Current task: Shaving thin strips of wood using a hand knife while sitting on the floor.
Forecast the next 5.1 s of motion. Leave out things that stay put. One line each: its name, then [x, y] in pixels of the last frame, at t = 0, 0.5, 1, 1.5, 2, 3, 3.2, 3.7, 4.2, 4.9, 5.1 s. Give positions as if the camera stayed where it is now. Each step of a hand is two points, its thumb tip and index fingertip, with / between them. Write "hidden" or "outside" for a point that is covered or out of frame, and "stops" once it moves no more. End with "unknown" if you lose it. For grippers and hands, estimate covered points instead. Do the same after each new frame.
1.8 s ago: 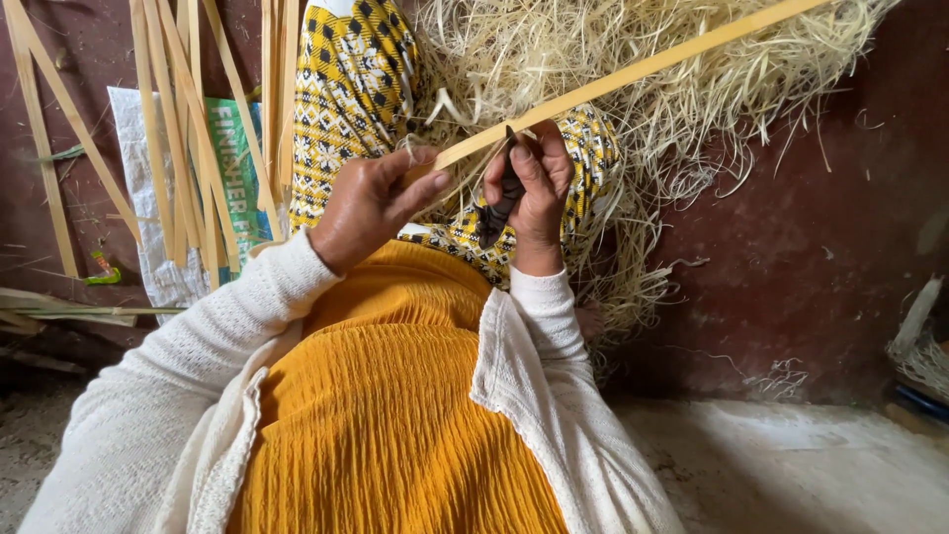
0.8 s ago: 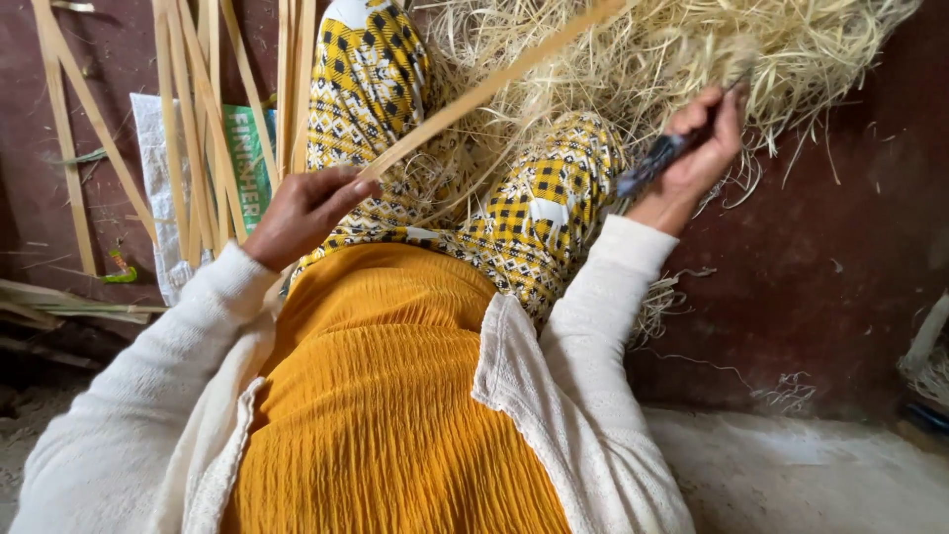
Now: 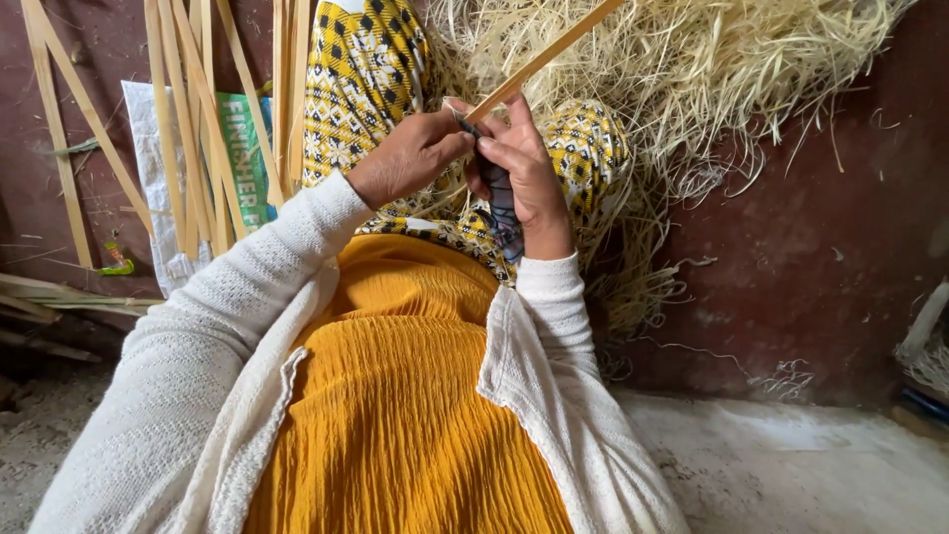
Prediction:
long thin wooden strip: [497, 98] [494, 109] [497, 111] [484, 127] [440, 148] [457, 83] [476, 87] [476, 93] [480, 95] [472, 114] [483, 133]
knife with dark cloth-wrapped handle: [497, 185] [505, 186] [509, 186] [544, 168] [575, 149] [508, 174] [494, 178] [497, 180] [500, 181] [530, 160] [570, 153]
left hand: [465, 141]/[473, 150] [478, 143]/[470, 153] [481, 142]/[468, 158] [453, 167]/[433, 190] [385, 194]/[347, 222] [437, 108]/[449, 115] [453, 113]/[466, 119] [469, 127]/[470, 124] [474, 126]/[461, 141] [457, 146]/[452, 161] [436, 180]/[433, 193]
right hand: [482, 146]/[497, 74] [492, 144]/[504, 95] [495, 141]/[502, 107] [544, 115]/[549, 79] [583, 90]/[588, 67] [496, 124]/[494, 66] [478, 129]/[481, 83] [483, 126]/[486, 98] [488, 128]/[488, 108] [529, 108]/[529, 88] [575, 95]/[577, 71]

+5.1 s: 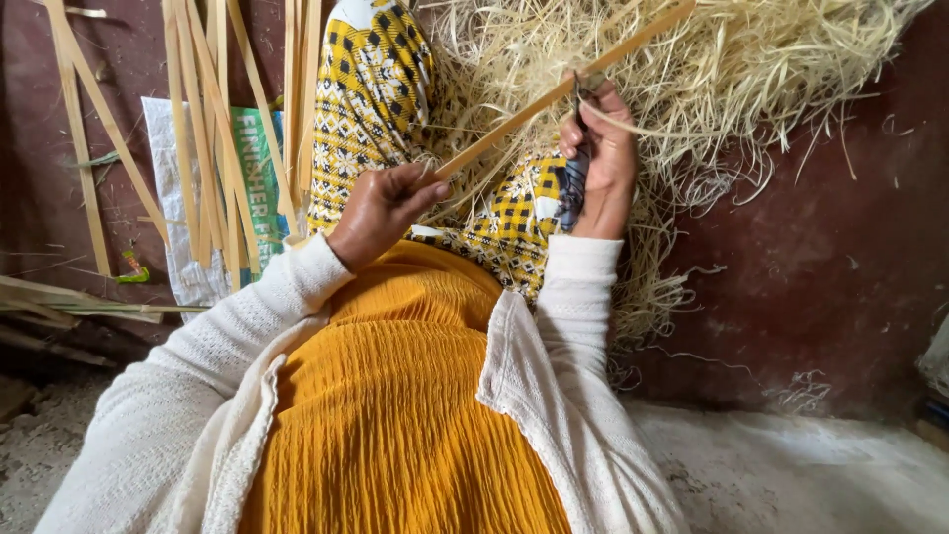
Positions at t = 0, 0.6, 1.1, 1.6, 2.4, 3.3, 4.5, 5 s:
long thin wooden strip: [489, 138] [390, 157] [465, 100] [480, 107] [479, 111] [424, 170] [473, 95] [482, 98]
knife with dark cloth-wrapped handle: [577, 156] [661, 135] [507, 177] [494, 180] [498, 180] [575, 136] [494, 171] [520, 149]
left hand: [443, 184]/[441, 197] [346, 203]/[343, 192] [453, 128]/[453, 135] [464, 133]/[457, 152] [467, 136]/[456, 154] [374, 214]/[361, 247] [454, 123]/[461, 132] [442, 144]/[454, 162]
right hand: [581, 99]/[583, 75] [685, 77]/[702, 43] [495, 132]/[498, 82] [478, 138]/[486, 83] [480, 137]/[475, 109] [579, 78]/[578, 66] [475, 128]/[473, 107] [509, 102]/[508, 81]

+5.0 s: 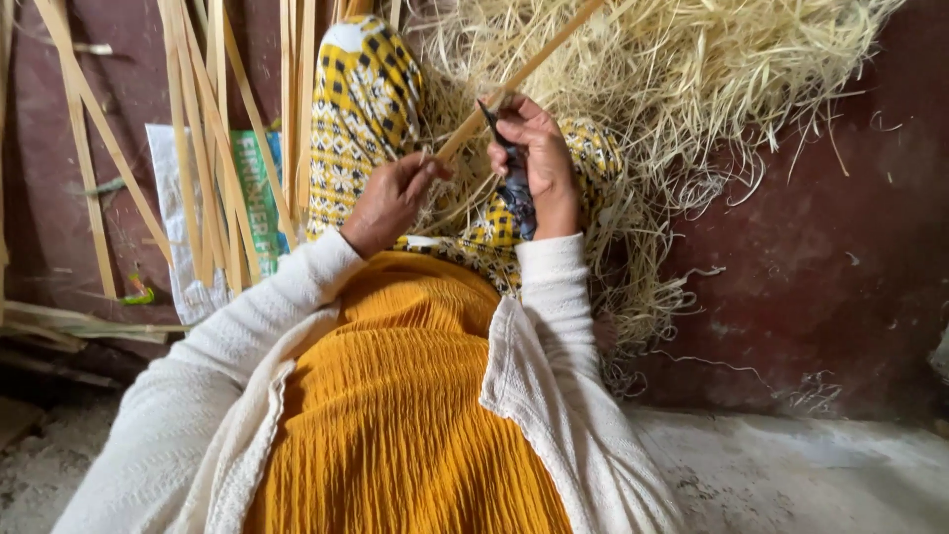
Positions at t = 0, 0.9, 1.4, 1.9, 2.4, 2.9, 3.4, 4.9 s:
long thin wooden strip: [474, 120] [396, 124] [500, 92] [500, 101] [500, 108] [501, 107] [506, 115] [431, 184]
knife with dark cloth-wrapped handle: [513, 168] [641, 119] [502, 198] [476, 202] [479, 201] [480, 201] [479, 202] [571, 152]
left hand: [437, 165]/[450, 182] [344, 210]/[345, 191] [441, 139]/[451, 155] [450, 156]/[462, 154] [453, 155]/[451, 166] [457, 150]/[450, 151] [454, 151]/[449, 164] [379, 231]/[365, 248]
right hand: [501, 124]/[499, 103] [654, 69]/[668, 56] [493, 142]/[496, 95] [471, 152]/[477, 122] [471, 151]/[480, 130] [468, 147]/[475, 128] [468, 153]/[471, 135] [581, 96]/[579, 82]

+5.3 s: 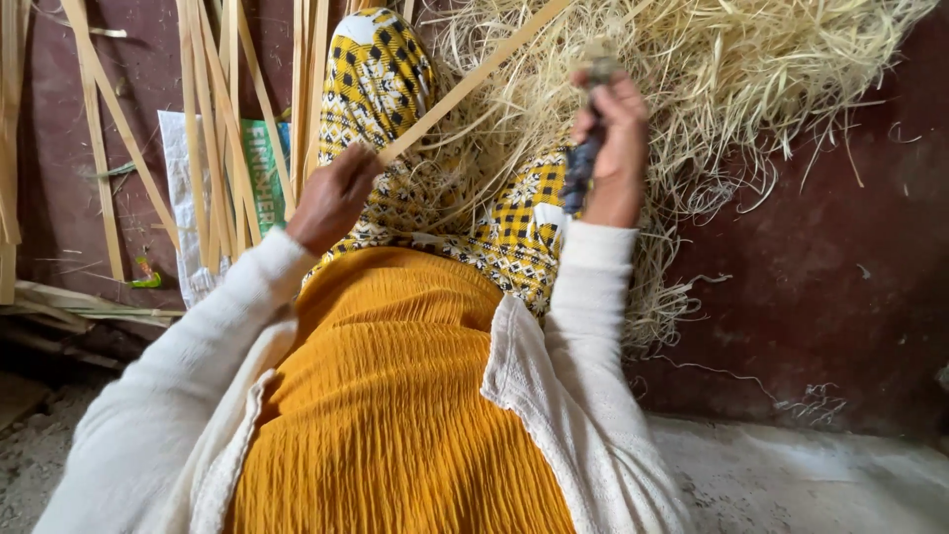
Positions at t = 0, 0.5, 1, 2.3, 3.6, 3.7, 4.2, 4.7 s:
long thin wooden strip: [423, 126] [480, 88] [486, 92] [488, 126] [485, 85] [485, 87] [480, 94] [460, 123]
knife with dark cloth-wrapped handle: [586, 145] [503, 177] [502, 178] [552, 156] [498, 167] [497, 167] [518, 146] [538, 124]
left hand: [378, 165]/[380, 173] [460, 111]/[467, 119] [469, 110]/[475, 112] [444, 173]/[449, 175] [460, 116]/[459, 115] [465, 116]/[463, 113] [455, 125]/[458, 134] [415, 177]/[421, 180]
right hand: [598, 84]/[599, 52] [488, 131]/[498, 86] [490, 133]/[498, 87] [555, 106]/[562, 99] [483, 114]/[485, 100] [480, 116]/[484, 103] [509, 98]/[507, 79] [535, 69]/[533, 49]

